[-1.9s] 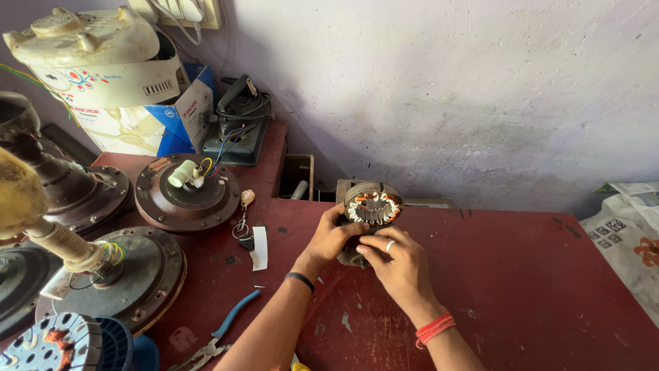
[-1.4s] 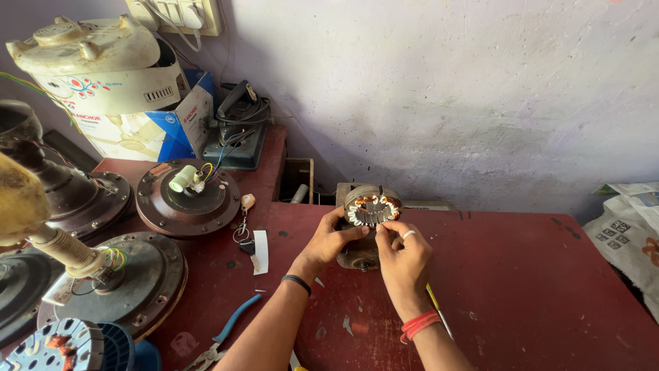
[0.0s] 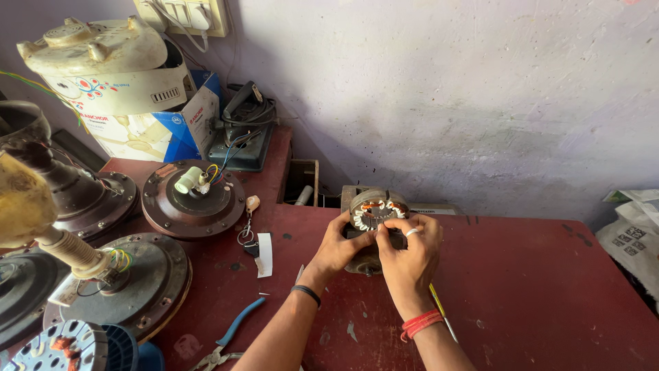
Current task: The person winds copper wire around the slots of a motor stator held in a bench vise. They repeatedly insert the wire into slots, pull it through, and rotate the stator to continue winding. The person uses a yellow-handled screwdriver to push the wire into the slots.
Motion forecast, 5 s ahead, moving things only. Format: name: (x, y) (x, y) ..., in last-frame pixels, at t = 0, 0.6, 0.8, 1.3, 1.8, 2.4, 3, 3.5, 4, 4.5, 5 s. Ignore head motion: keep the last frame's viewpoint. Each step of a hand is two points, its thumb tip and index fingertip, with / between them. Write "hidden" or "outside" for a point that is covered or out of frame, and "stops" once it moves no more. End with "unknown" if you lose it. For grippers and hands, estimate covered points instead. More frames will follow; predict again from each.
left hand: (376, 235)/(373, 218) (377, 234)/(374, 216) (378, 235)/(374, 217) (354, 234)/(347, 215) (351, 231)/(385, 251) (371, 215)/(407, 240) (353, 229)/(370, 247) (369, 229)/(378, 254) (362, 226)/(371, 247) (364, 222)/(371, 239) (364, 220)/(374, 238)
right hand: (380, 228)/(389, 225) (378, 218)/(403, 210) (380, 217)/(405, 206) (383, 226)/(410, 209) (389, 229)/(394, 223) (388, 236)/(380, 223) (386, 236)/(412, 208) (390, 230)/(381, 205) (392, 225)/(386, 197) (391, 224)/(385, 194) (388, 228)/(380, 202)

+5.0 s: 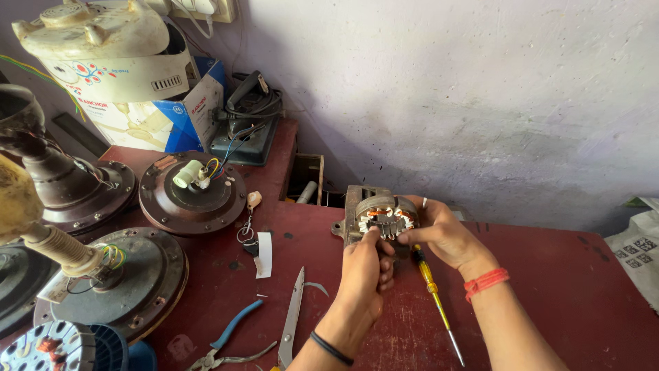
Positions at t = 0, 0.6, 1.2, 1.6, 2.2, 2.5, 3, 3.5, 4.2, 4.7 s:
thin copper wire strand: hidden (375, 252) (371, 255) (370, 257) (369, 261) hidden hidden hidden hidden (379, 284)
left hand: (373, 231)/(384, 251) (380, 261)/(382, 287) (370, 271)/(365, 300) (370, 275)/(365, 305) (365, 287)/(359, 317) (360, 285)/(344, 286) (392, 246)/(379, 211) (391, 245)/(383, 212) stops
right hand: (399, 240)/(391, 211) (386, 246)/(379, 220) (388, 245)/(383, 222) (387, 248)/(378, 223) (388, 242)/(382, 222) (396, 241)/(401, 217) (387, 257)/(395, 249) (382, 264)/(395, 234) (362, 280)/(362, 281) (379, 298)/(370, 297)

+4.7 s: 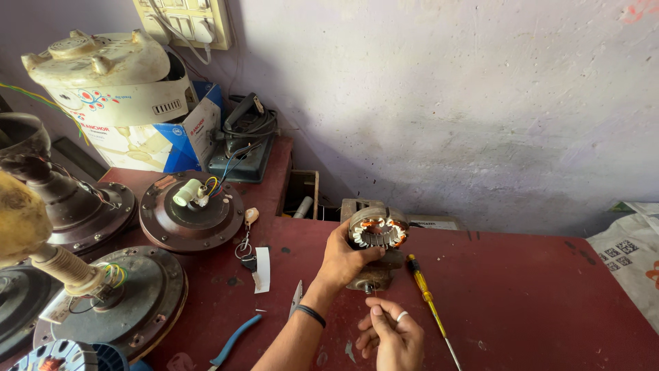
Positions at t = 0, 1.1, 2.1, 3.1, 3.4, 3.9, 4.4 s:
thin copper wire strand: (375, 291) hidden (371, 345) (377, 349) (375, 352) (373, 351) (369, 349)
left hand: (382, 253)/(377, 222) (376, 255)/(375, 233) (377, 252)/(372, 235) (371, 251)/(368, 235) stops
right hand: (375, 304)/(367, 303) (366, 325)/(360, 319) (387, 246)/(393, 230) (388, 247)/(397, 220) stops

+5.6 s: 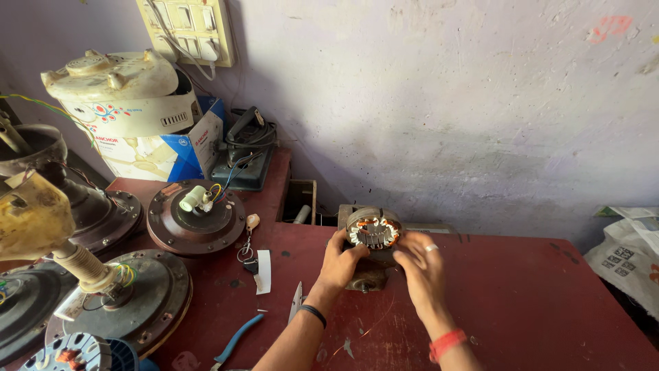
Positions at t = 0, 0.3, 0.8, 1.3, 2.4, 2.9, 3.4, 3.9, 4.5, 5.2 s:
thin copper wire strand: (364, 333) (353, 341) hidden hidden hidden (349, 297) (351, 299) (371, 322) hidden hidden
left hand: (365, 249)/(364, 237) (374, 255)/(367, 231) (377, 253)/(371, 233) (370, 252)/(372, 234) (349, 207)/(365, 217) (347, 210)/(364, 223) (344, 211)/(363, 224) (343, 219)/(364, 226) (378, 251)/(370, 226) (378, 251)/(365, 229)
right hand: (399, 255)/(404, 237) (401, 288)/(402, 266) (397, 268)/(396, 258) (371, 261)/(373, 236) (369, 242)/(367, 232) (363, 262)/(371, 247) (357, 261)/(367, 255) (365, 256)/(368, 251) (364, 268)/(367, 262) (367, 277)/(368, 271)

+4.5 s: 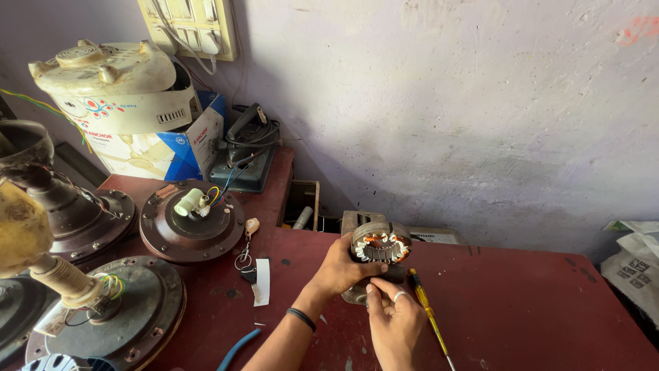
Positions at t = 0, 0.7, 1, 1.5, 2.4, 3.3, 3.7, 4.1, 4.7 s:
motor stator with copper coils: (381, 244) (381, 245) (381, 246) (383, 245) (383, 247) (378, 241) (382, 243) (382, 226) (379, 222)
thin copper wire strand: hidden hidden (360, 363) (355, 362) (346, 360) (352, 320) (354, 311) (348, 305) (346, 301)
left hand: (386, 270)/(378, 240) (386, 269)/(372, 243) (383, 271)/(377, 244) (379, 268)/(375, 250) (374, 271)/(374, 253) (370, 260)/(371, 243) (371, 262)/(372, 244) (370, 248)/(369, 236) (369, 244)/(367, 225)
right hand: (370, 287)/(373, 279) (373, 297)/(374, 289) (374, 308)/(375, 301) (395, 288)/(413, 263) (391, 264)/(393, 241) (385, 261)/(391, 237) (387, 262)/(393, 235) (388, 249)/(392, 226) (384, 245)/(390, 220)

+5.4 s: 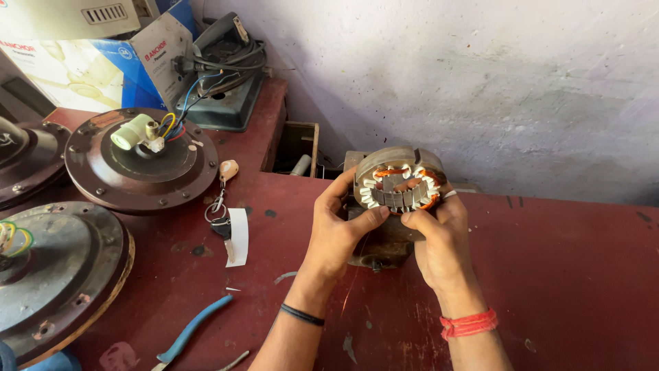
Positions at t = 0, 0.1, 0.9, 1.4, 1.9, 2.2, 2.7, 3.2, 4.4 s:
motor stator with copper coils: (401, 184) (402, 185) (395, 201) stops
thin copper wire strand: (350, 289) (351, 290) (341, 313) (341, 316) (353, 299) (360, 289) (375, 268) (378, 283) (382, 272)
left hand: (386, 211)/(376, 167) (389, 213)/(379, 171) (383, 231)/(383, 202) (381, 233)/(381, 201) (382, 231)/(383, 205) (385, 233)/(384, 205) (386, 233)/(385, 198) (380, 229)/(384, 201) (377, 231)/(381, 199)
right hand: (409, 215)/(413, 181) (409, 218)/(412, 185) (403, 230)/(403, 202) (403, 229)/(416, 192) (377, 289)/(366, 265) (370, 302)/(358, 274) (392, 350)/(391, 353) (386, 216)/(392, 200) (390, 221)/(395, 214)

